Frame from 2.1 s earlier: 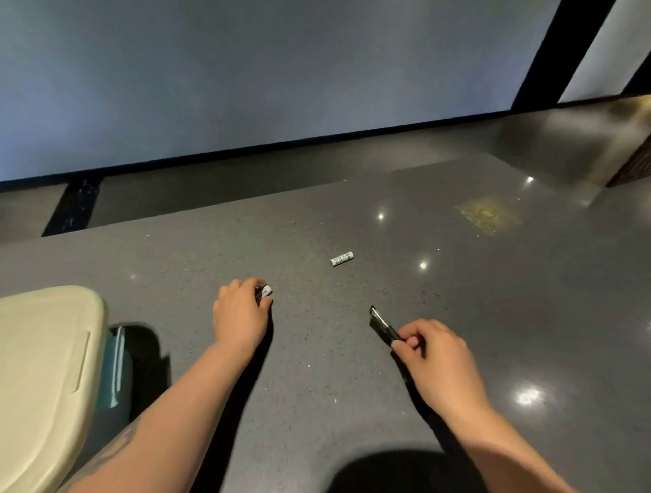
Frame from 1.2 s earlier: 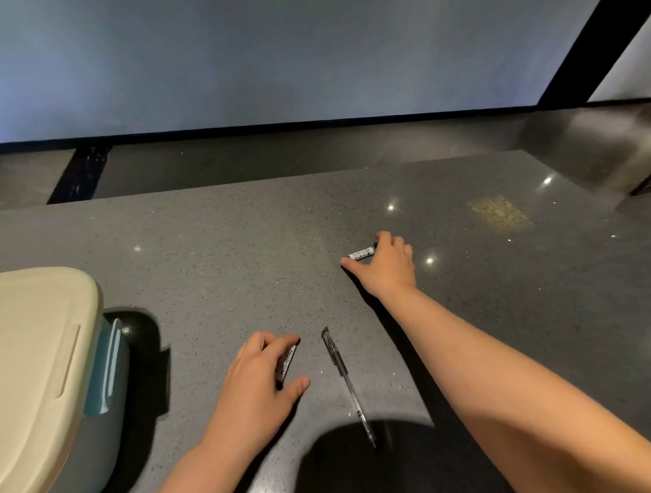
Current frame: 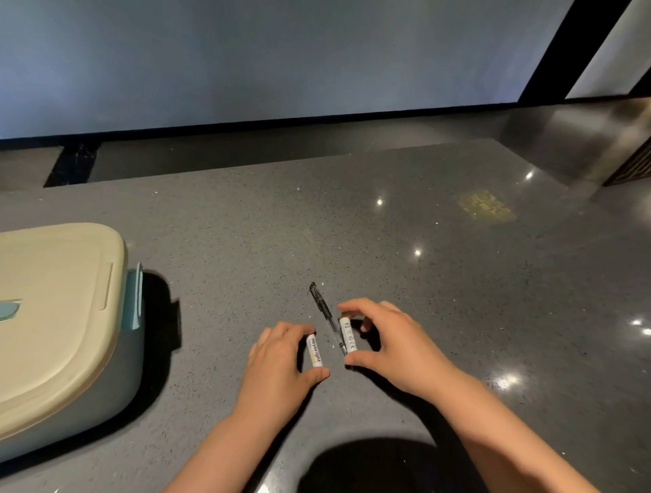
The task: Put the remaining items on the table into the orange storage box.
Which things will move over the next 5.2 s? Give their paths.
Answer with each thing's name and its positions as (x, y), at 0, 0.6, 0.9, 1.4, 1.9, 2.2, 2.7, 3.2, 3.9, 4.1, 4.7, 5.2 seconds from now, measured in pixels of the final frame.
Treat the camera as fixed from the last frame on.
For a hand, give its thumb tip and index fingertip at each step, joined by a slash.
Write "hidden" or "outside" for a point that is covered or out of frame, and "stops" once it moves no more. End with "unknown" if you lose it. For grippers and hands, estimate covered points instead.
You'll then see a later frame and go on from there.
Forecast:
white AA battery: (314, 351) (302, 357) (307, 358) (371, 342) outside outside hidden hidden hidden hidden hidden hidden
white AA battery: (348, 334) (315, 354) (317, 353) (383, 338) outside outside hidden hidden hidden hidden hidden hidden
black gel pen: (333, 324) (332, 327) (333, 326) (454, 337) hidden hidden hidden hidden hidden hidden hidden hidden
left hand: (332, 366)/(318, 321) (332, 389)/(314, 320) (334, 376)/(325, 321) (403, 372)/(392, 315) outside outside outside unknown
right hand: (342, 361)/(335, 306) (332, 332)/(338, 313) (325, 340)/(343, 332) (461, 354)/(468, 362) unknown

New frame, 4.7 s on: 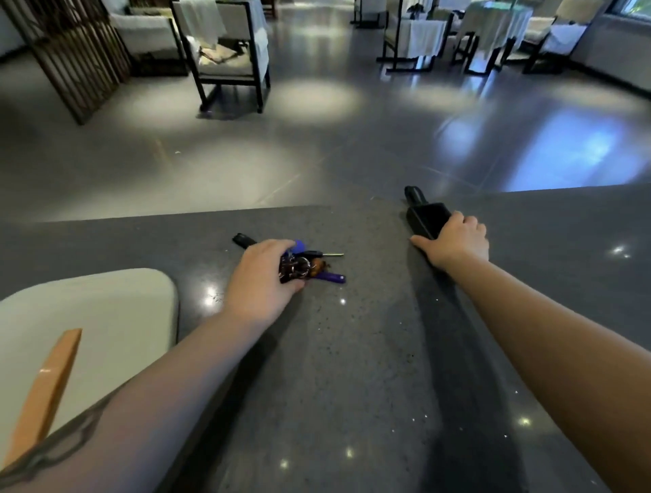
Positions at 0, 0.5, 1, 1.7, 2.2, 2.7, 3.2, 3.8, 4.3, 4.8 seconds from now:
bunch of keys: (298, 265) (288, 322) hidden hidden hidden hidden hidden hidden hidden hidden
black power bank with strap: (431, 221) (418, 346) hidden hidden hidden hidden hidden outside hidden hidden
left hand: (304, 279)/(296, 240) (283, 342)/(275, 307) unknown
right hand: (411, 237)/(457, 219) (395, 382)/(440, 320) unknown

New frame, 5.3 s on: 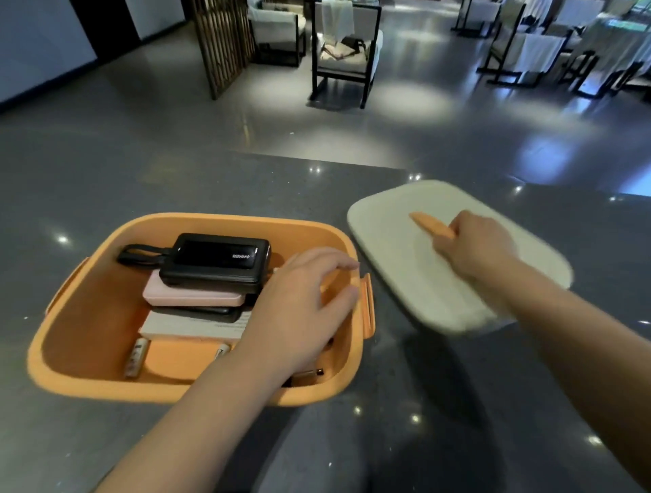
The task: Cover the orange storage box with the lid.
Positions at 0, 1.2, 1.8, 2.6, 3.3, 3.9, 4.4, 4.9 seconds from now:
cream lid with orange handle: (453, 252) (123, 322) (147, 316) (186, 315) (189, 313) (172, 330) outside outside
orange storage box: (201, 307) (201, 307) (201, 307) (201, 307) (201, 307) (197, 389) outside hidden
left hand: (357, 283)/(365, 262) (274, 299)/(281, 259) (303, 302)/(318, 259) (85, 303)/(81, 281) (81, 303)/(77, 265) (113, 313)/(77, 276) outside unknown
right hand: (438, 234)/(454, 234) (324, 288)/(351, 248) (332, 315)/(354, 279) (95, 325)/(116, 268) (131, 326)/(140, 275) (231, 350)/(271, 272) outside outside

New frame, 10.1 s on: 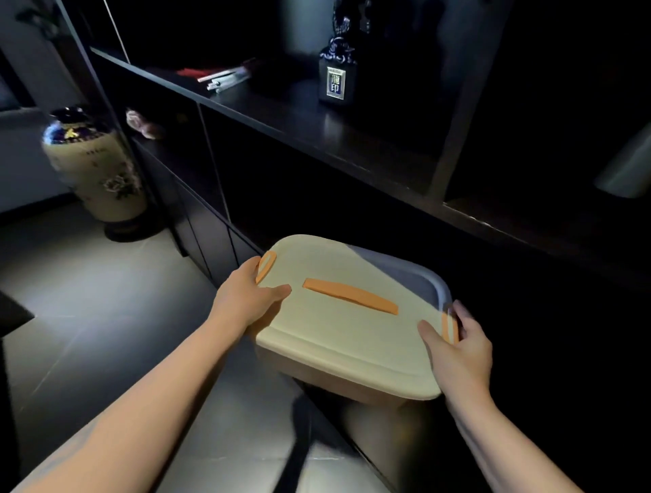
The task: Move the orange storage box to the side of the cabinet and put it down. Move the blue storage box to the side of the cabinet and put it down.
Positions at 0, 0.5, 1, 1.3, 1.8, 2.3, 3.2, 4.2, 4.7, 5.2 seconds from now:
cream lid with orange handle: (352, 310) (309, 245) (311, 223) (307, 219) hidden hidden hidden hidden hidden hidden
orange storage box: (341, 356) (294, 271) (298, 247) (290, 241) hidden hidden hidden hidden hidden hidden
left hand: (289, 285)/(275, 268) (274, 219)/(265, 204) (289, 229)/(292, 217) (308, 238)/(316, 225) outside unknown
right hand: (418, 322)/(454, 299) (349, 259)/(385, 253) (339, 247)/(367, 241) (339, 252)/(362, 245) outside unknown

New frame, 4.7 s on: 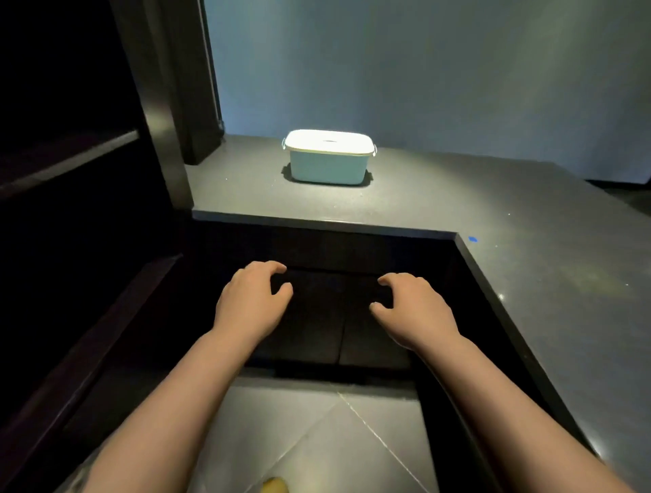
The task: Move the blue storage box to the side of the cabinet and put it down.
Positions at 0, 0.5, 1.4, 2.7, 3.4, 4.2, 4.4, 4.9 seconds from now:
blue storage box with cream lid: (329, 157) (329, 157) (332, 164) (331, 163) (324, 165) (297, 177) (258, 192) outside
left hand: (290, 280)/(286, 262) (311, 154)/(311, 147) (302, 136)/(291, 129) (300, 141)/(285, 141) (299, 140)/(283, 134) (270, 159)/(248, 151) (236, 184)/(202, 176) unknown
right hand: (372, 297)/(378, 272) (358, 174)/(365, 163) (353, 141)/(363, 136) (334, 138)/(334, 128) (346, 141)/(343, 137) (322, 149)/(319, 137) (280, 156)/(269, 141) (140, 399)/(49, 386)

